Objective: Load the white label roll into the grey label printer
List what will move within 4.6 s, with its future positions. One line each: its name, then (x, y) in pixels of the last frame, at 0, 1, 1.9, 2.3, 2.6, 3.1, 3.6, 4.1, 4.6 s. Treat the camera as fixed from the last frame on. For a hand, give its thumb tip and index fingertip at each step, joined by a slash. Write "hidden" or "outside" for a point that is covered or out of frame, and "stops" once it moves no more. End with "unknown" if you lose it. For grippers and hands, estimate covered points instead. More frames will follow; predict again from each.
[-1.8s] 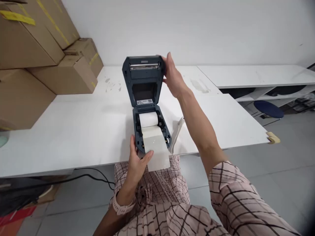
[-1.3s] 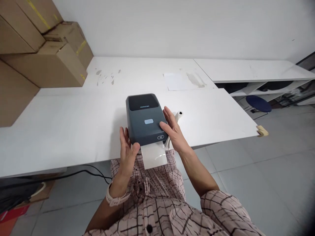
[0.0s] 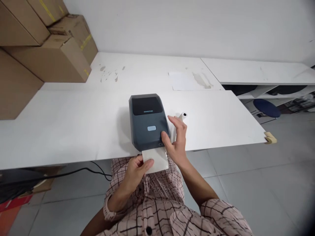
grey label printer: (149, 122) (150, 121) (146, 103) stops
wide white label roll: (147, 115) (147, 115) (147, 115) (143, 116) (147, 115) (171, 97) (170, 100) stops
narrow white paper roll: (183, 117) (183, 117) (183, 117) (183, 117) (183, 117) (183, 117) (182, 118) (148, 114) (141, 120)
left hand: (155, 158)/(154, 163) (134, 147)/(128, 128) (135, 121)/(131, 110) (135, 122)/(133, 111) (135, 122)/(132, 111) (135, 122)/(132, 111) (136, 122)/(132, 110) (136, 122)/(132, 111) (139, 120)/(130, 107)
right hand: (164, 131)/(168, 114) (163, 144)/(170, 124) (148, 59)/(158, 29) (144, 123)/(132, 103) (151, 126)/(133, 98) (167, 101)/(169, 84) (181, 121)/(177, 113) (149, 120)/(139, 109) (149, 138)/(142, 134)

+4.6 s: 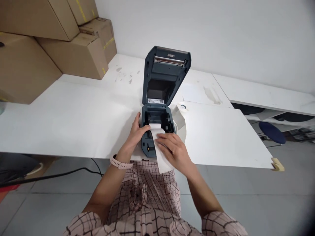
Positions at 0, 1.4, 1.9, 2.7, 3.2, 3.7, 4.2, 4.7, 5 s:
grey label printer: (158, 108) (158, 108) (160, 109) (159, 128) (159, 128) (161, 128) (161, 128) (163, 120) (160, 109)
left hand: (149, 125)/(141, 111) (152, 124)/(143, 109) (158, 153)/(140, 132) (151, 137)/(143, 122) (145, 157)/(143, 167) (164, 164)/(156, 174) (143, 147)/(138, 131) (142, 124)/(137, 108) (150, 123)/(143, 108)
right hand: (158, 145)/(152, 140) (156, 156)/(152, 145) (197, 56)/(181, 55) (173, 137)/(175, 123) (174, 137)/(175, 124) (171, 135)/(179, 118) (166, 134)/(177, 114) (202, 114)/(192, 95) (177, 91)/(184, 70)

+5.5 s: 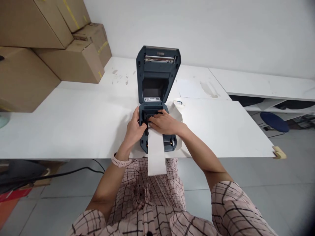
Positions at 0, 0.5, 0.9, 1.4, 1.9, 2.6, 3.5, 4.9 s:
grey label printer: (156, 106) (156, 106) (156, 106) (156, 106) (156, 106) (156, 106) (156, 106) (157, 125)
wide white label roll: (178, 106) (178, 106) (178, 106) (180, 105) (177, 99) (152, 118) (155, 118) (155, 118)
narrow white paper roll: (154, 125) (206, 122) (190, 114) stops
right hand: (151, 124)/(150, 125) (202, 127)/(201, 117) (188, 118)/(190, 112) (180, 111)/(178, 99) (172, 103)/(169, 93) (152, 137)/(147, 122) (150, 158)/(148, 137) unknown

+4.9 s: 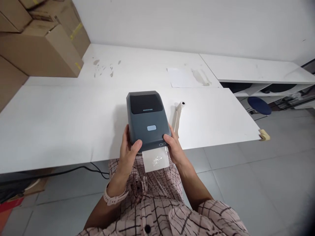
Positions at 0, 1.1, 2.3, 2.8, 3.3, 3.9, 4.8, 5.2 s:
grey label printer: (148, 121) (148, 121) (147, 109) (145, 100) stops
wide white label roll: (145, 114) (145, 114) (145, 114) (145, 114) (150, 113) (170, 96) stops
narrow white paper roll: (181, 106) (181, 106) hidden hidden hidden hidden (144, 113) (143, 118)
left hand: (139, 138)/(130, 123) (147, 160)/(140, 172) (132, 117)/(121, 103) (134, 121)/(129, 107) stops

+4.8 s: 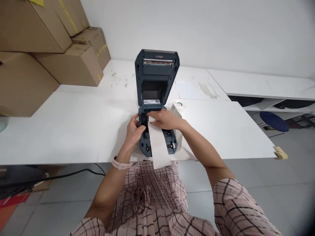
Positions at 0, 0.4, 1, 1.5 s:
right hand: (153, 121)/(146, 116) (158, 132)/(151, 128) (155, 157)/(150, 147) (155, 165)/(151, 148)

